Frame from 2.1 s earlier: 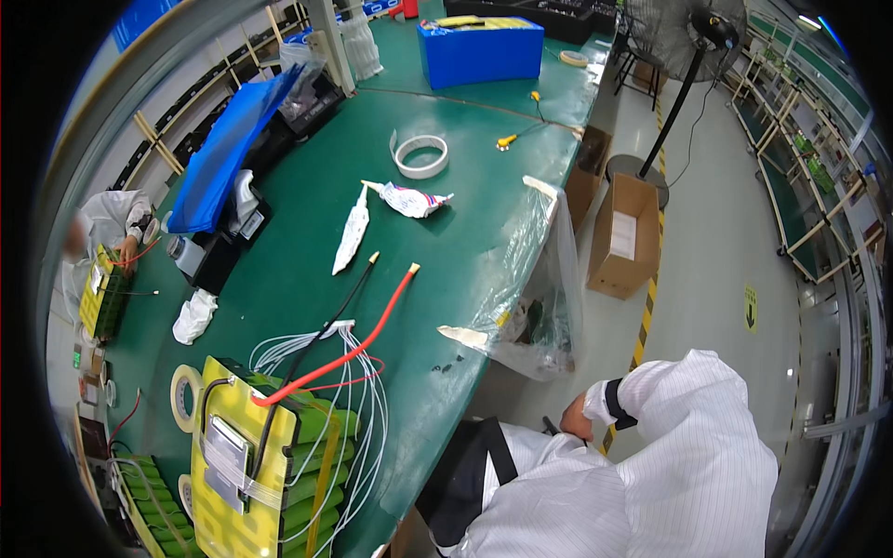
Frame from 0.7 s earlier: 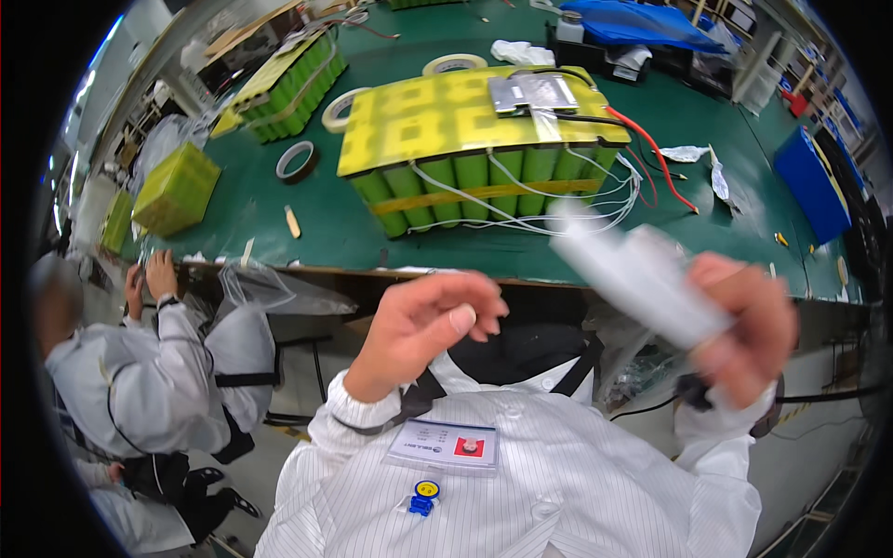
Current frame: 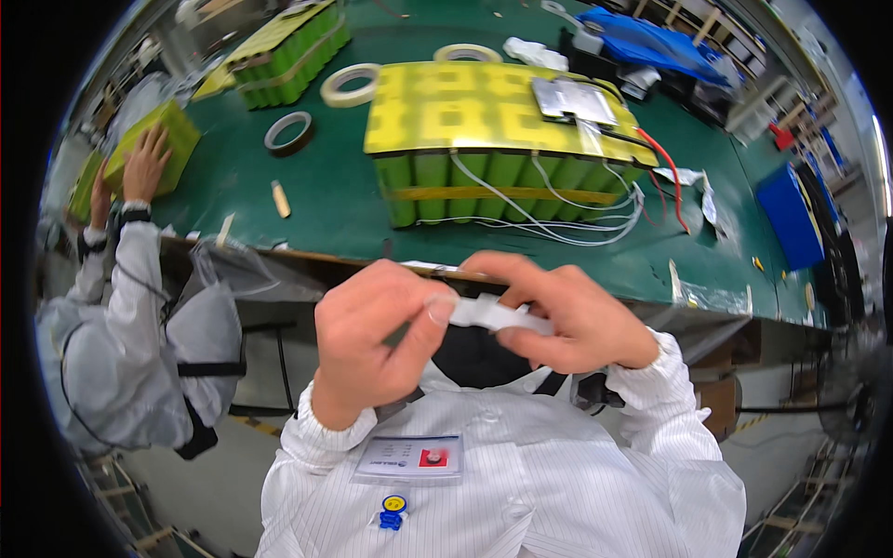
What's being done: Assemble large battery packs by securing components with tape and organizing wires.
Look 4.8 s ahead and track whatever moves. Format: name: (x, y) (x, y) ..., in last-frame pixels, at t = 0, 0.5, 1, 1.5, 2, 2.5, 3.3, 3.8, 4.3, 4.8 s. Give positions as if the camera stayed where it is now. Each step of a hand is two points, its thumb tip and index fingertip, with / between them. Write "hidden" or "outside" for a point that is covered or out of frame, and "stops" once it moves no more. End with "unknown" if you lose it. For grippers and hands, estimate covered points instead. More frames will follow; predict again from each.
white tape roll: (513, 315) (625, 269) (478, 272) (460, 282) (445, 287) (458, 288) (469, 284) (475, 292) (466, 298) (464, 291)
left hand: (441, 298)/(443, 295) (415, 249)/(414, 238) (362, 236)/(373, 230) (364, 215)/(364, 194) (371, 204)/(390, 203) (387, 194)/(390, 188) (400, 248)/(396, 193) (404, 245)/(403, 192) (410, 248)/(405, 197) (406, 253)/(402, 193)
right hand: (511, 338)/(475, 278) (616, 268)/(620, 260) (499, 282)/(506, 277) (428, 259)/(439, 263) (424, 272)/(432, 270) (443, 271)/(442, 261) (457, 266)/(443, 242) (464, 273)/(451, 247) (453, 278)/(442, 255) (459, 275)/(445, 248)

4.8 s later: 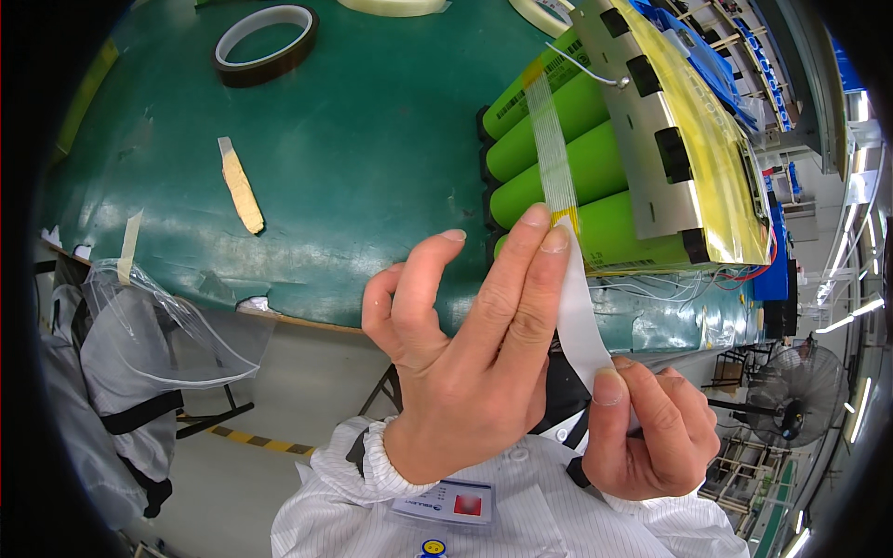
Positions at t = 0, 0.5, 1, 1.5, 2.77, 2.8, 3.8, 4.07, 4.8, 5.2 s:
white tape roll: (631, 410) (629, 413) (658, 390) (664, 327) (689, 322) (690, 326) (700, 284) (699, 275) (720, 320) (700, 295)
left hand: (506, 324)/(533, 233) (507, 316)/(539, 230) (498, 323)/(541, 212) (544, 252)/(518, 190) (527, 230)/(428, 32) (524, 227)/(425, 28) (595, 231)/outside (563, 215)/(766, 203) (581, 256)/outside (572, 248)/outside
right hand: (598, 371)/(618, 357) (606, 378)/(618, 362) (628, 350)/(646, 334) (632, 295)/(647, 304) (663, 335)/(684, 340) (660, 340)/(685, 346) (668, 292)/(692, 302) (670, 283)/(693, 291) (695, 335)/(716, 342) (681, 304)/(699, 314)

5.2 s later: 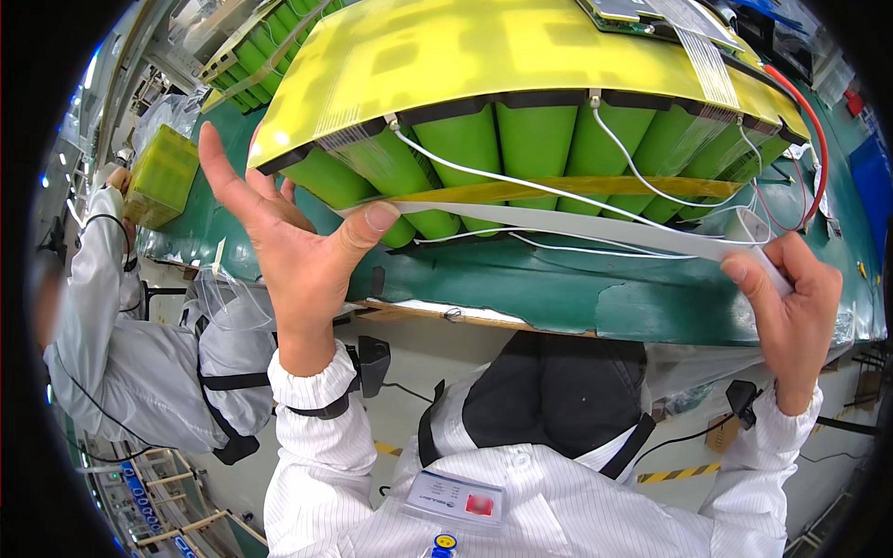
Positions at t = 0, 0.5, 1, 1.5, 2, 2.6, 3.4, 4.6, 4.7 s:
white tape roll: (758, 251) (793, 352) (768, 257) (768, 232) (754, 242) (750, 276) (750, 274) (719, 192) (732, 196)
left hand: (403, 204)/(218, 134) (396, 210)/(217, 128) (391, 198)/(189, 126) (419, 193)/(190, 96) (436, 180)/(197, 114) (417, 233)/(286, 170) (516, 211)/(570, 182) (683, 105)/(669, 87) (694, 96)/(680, 82)
right hand: (722, 269)/(768, 284) (725, 412)/(791, 406) (728, 285)/(766, 285) (730, 265)/(770, 262) (716, 269)/(756, 269) (698, 322)/(752, 311) (706, 295)/(743, 304) (715, 219)/(729, 212) (717, 214)/(749, 219)

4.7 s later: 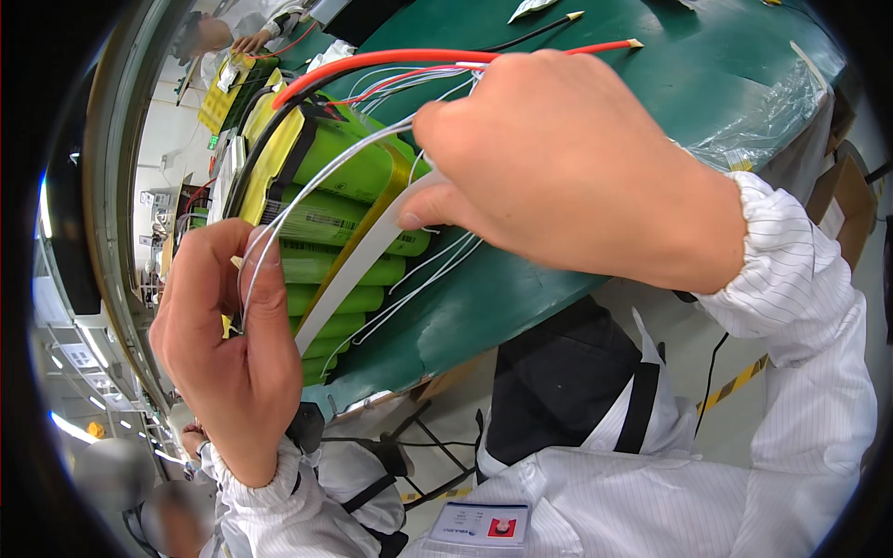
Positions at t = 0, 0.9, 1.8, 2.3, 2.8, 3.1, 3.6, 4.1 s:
white tape roll: (430, 179) (413, 170) (399, 167) (396, 172) (402, 174) (419, 162) (421, 141) hidden
left hand: (263, 241)/(251, 249) (235, 243)/(236, 249) (235, 248)/(243, 257) (278, 261)/(263, 281) (351, 258)/(316, 298) (365, 248)/(324, 272) (371, 225)/(339, 270) (332, 221)/(304, 264)
right hand: (428, 214)/(487, 158) (457, 164)/(466, 135) (419, 167)/(438, 129) (407, 176)/(411, 160) (422, 147)/(434, 137) (441, 123)/(452, 115) (458, 102)/(465, 99) (463, 133)/(464, 125)

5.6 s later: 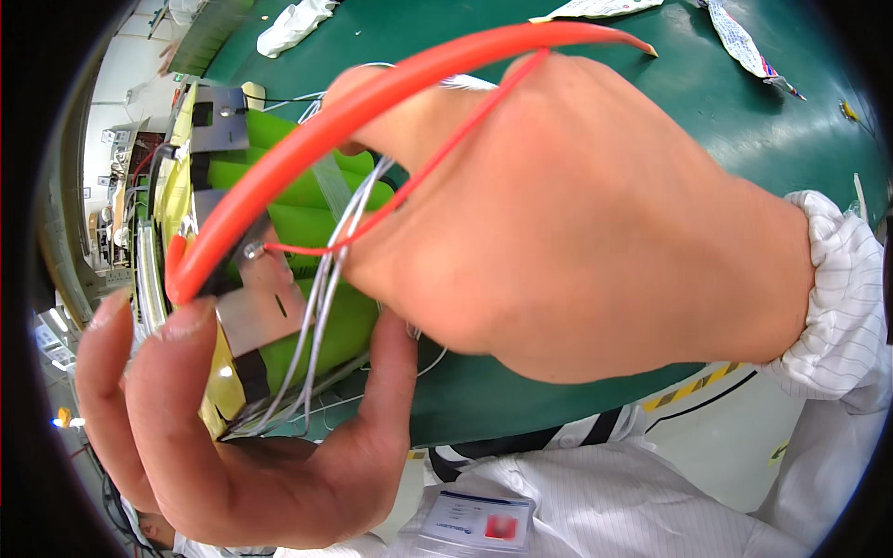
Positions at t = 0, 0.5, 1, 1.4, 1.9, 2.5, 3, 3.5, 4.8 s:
left hand: (359, 290)/(127, 276) (343, 332)/(130, 333) (352, 341)/(116, 318) (353, 337)/(113, 324) (351, 341)/(113, 305) (356, 339)/(127, 313) (359, 338)/(106, 329) (380, 351)/(124, 337) (362, 292)/(203, 269)
right hand: (457, 246)/(447, 237) (456, 307)/(451, 296) (464, 293)/(455, 279) (470, 252)/(474, 234) (458, 253)/(446, 227) (470, 282)/(467, 261) (461, 250)/(428, 224) (470, 313)/(494, 287) (415, 237)/(408, 185)

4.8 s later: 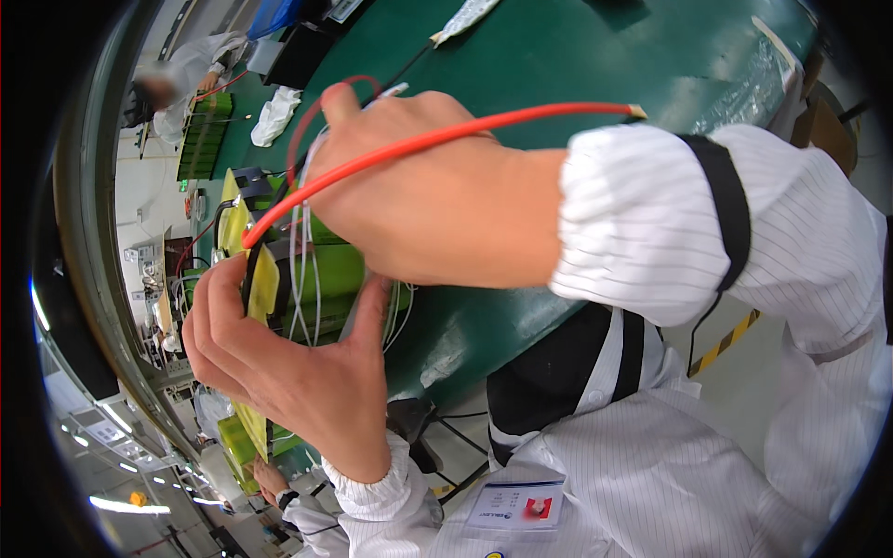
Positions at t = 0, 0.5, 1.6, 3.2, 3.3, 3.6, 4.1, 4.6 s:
white tape roll: hidden hidden outside (325, 120) (333, 116) (359, 148) (406, 241) (434, 199)
green battery pack with yellow top, circuit board and wires: (286, 286) (286, 286) (286, 286) (304, 297) (304, 293) (301, 284) (312, 282) (300, 293)
left hand: (366, 273)/(231, 249) (361, 271)/(230, 244) (349, 488)/(319, 477) (311, 399)/(283, 409) (303, 391)/(279, 403) (278, 350)/(251, 360) (266, 317)/(245, 322) (289, 411)/(298, 376)
right hand: (395, 216)/(377, 179) (388, 219)/(360, 169) outside/(297, 402) (247, 156)/(245, 106) (247, 152)/(246, 99) (281, 164)/(256, 89) (375, 261)/(284, 135) (446, 283)/(349, 107)

